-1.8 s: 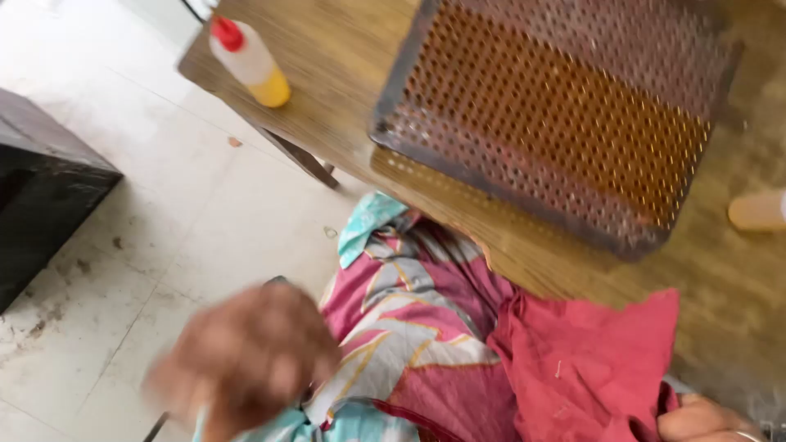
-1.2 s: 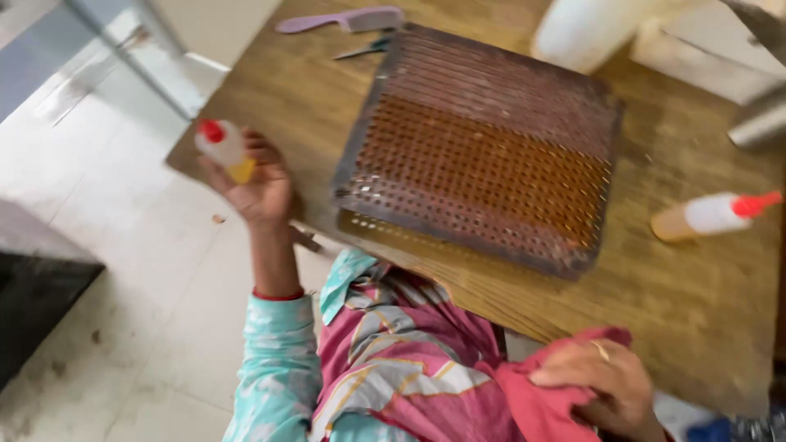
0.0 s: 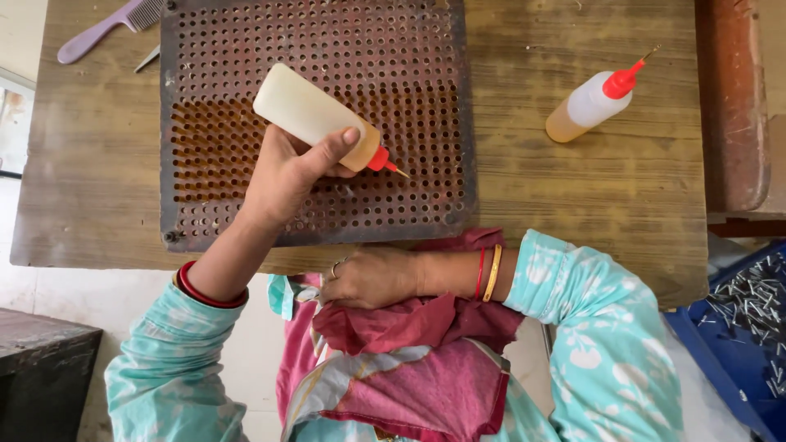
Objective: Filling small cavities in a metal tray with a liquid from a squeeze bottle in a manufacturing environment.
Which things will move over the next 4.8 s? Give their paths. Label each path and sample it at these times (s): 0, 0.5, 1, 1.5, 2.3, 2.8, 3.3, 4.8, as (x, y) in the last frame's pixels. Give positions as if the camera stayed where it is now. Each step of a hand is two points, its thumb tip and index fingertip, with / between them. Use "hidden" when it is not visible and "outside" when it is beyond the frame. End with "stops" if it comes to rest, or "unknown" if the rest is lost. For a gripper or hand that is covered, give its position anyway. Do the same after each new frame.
squeeze bottle with red nozzle: (322, 119) (338, 121) (335, 122) (335, 121) (333, 118) (331, 110) (327, 102) (323, 88)
left hand: (345, 131)/(350, 128) (365, 139)/(361, 131) (362, 138)/(361, 133) (365, 142)/(358, 129) (359, 131)/(352, 121) (359, 122)/(354, 116) (356, 113)/(352, 108) (352, 94)/(349, 91)

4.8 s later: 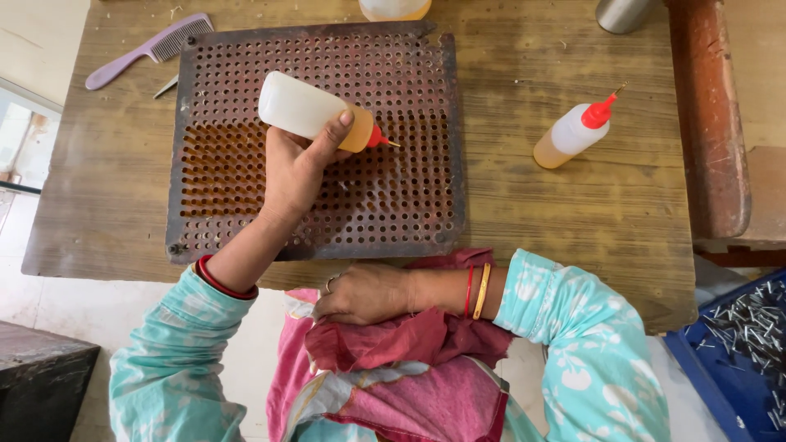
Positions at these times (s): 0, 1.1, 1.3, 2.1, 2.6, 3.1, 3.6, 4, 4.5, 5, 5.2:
squeeze bottle with red nozzle: (319, 113) (322, 104) (320, 99) (323, 87) (324, 86) (308, 86) (307, 92) (310, 92) (309, 100) (309, 113) (311, 114)
left hand: (347, 119)/(344, 115) (345, 106)/(346, 105) (350, 103)/(348, 102) (351, 90)/(349, 90) (347, 88)/(345, 86) (331, 85)/(335, 85) (330, 91)/(333, 92) (332, 92)/(334, 92) (334, 102)/(337, 100) (336, 115)/(337, 113) (334, 116)/(338, 115)

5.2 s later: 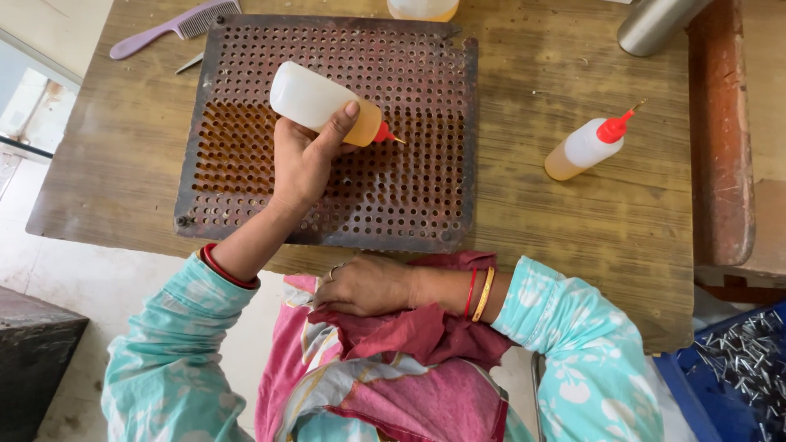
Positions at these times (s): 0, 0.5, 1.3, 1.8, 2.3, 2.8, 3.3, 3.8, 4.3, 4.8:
squeeze bottle with red nozzle: (328, 106) (327, 114) (327, 123) (332, 126) (329, 134) (329, 141) (325, 142) (329, 145) (315, 143) (315, 143)
left hand: (351, 109)/(354, 109) (355, 120)/(352, 118) (352, 131)/(353, 125) (357, 136)/(355, 130) (351, 141)/(354, 136) (352, 150)/(351, 145) (350, 154)/(347, 146) (351, 155)/(350, 150) (337, 154)/(338, 149) (341, 154)/(341, 150)

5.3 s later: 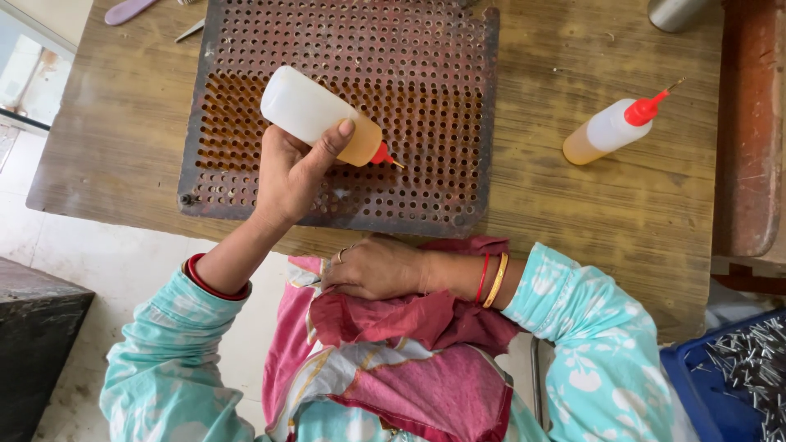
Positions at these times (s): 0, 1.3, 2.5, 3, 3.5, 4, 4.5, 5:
squeeze bottle with red nozzle: (323, 117) (324, 98) hidden (326, 67) (332, 65) (327, 56) (326, 47) (333, 46)
left hand: (346, 126)/(350, 123) (346, 104)/(350, 106) unknown

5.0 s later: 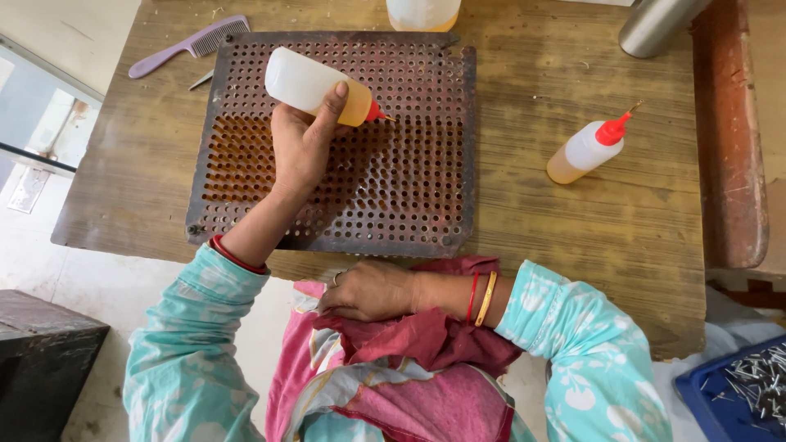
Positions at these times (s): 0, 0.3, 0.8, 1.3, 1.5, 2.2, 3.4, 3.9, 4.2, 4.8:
squeeze bottle with red nozzle: (321, 88) (306, 91) (309, 91) (305, 98) (306, 98) (307, 106) (304, 123) (300, 133) (303, 135) (301, 144)
left hand: (337, 91)/(344, 92) (325, 92)/(332, 93) (324, 93)/(331, 93) (322, 99)/(331, 97) (325, 101)/(332, 100) (327, 110)/(333, 110) (321, 126)/(330, 125) (320, 136)/(329, 136) (321, 140)/(329, 138) (319, 150)/(328, 147)

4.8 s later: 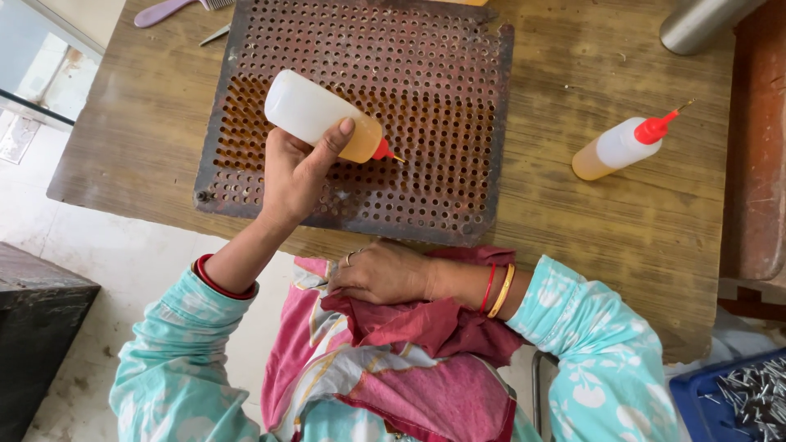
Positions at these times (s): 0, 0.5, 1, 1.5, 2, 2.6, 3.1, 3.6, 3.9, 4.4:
squeeze bottle with red nozzle: (325, 117) (325, 121) (326, 126) (327, 131) (325, 129) (316, 130) (313, 120) (317, 121) (315, 113) (314, 109)
left hand: (346, 125)/(352, 122) (349, 132)/(352, 128) (347, 136)/(352, 135) (346, 141)/(352, 138) (344, 140)/(350, 140) (335, 137)/(342, 141) (336, 132)/(341, 133) (338, 130)/(344, 132) (336, 122)/(342, 120) (338, 119)/(343, 118)

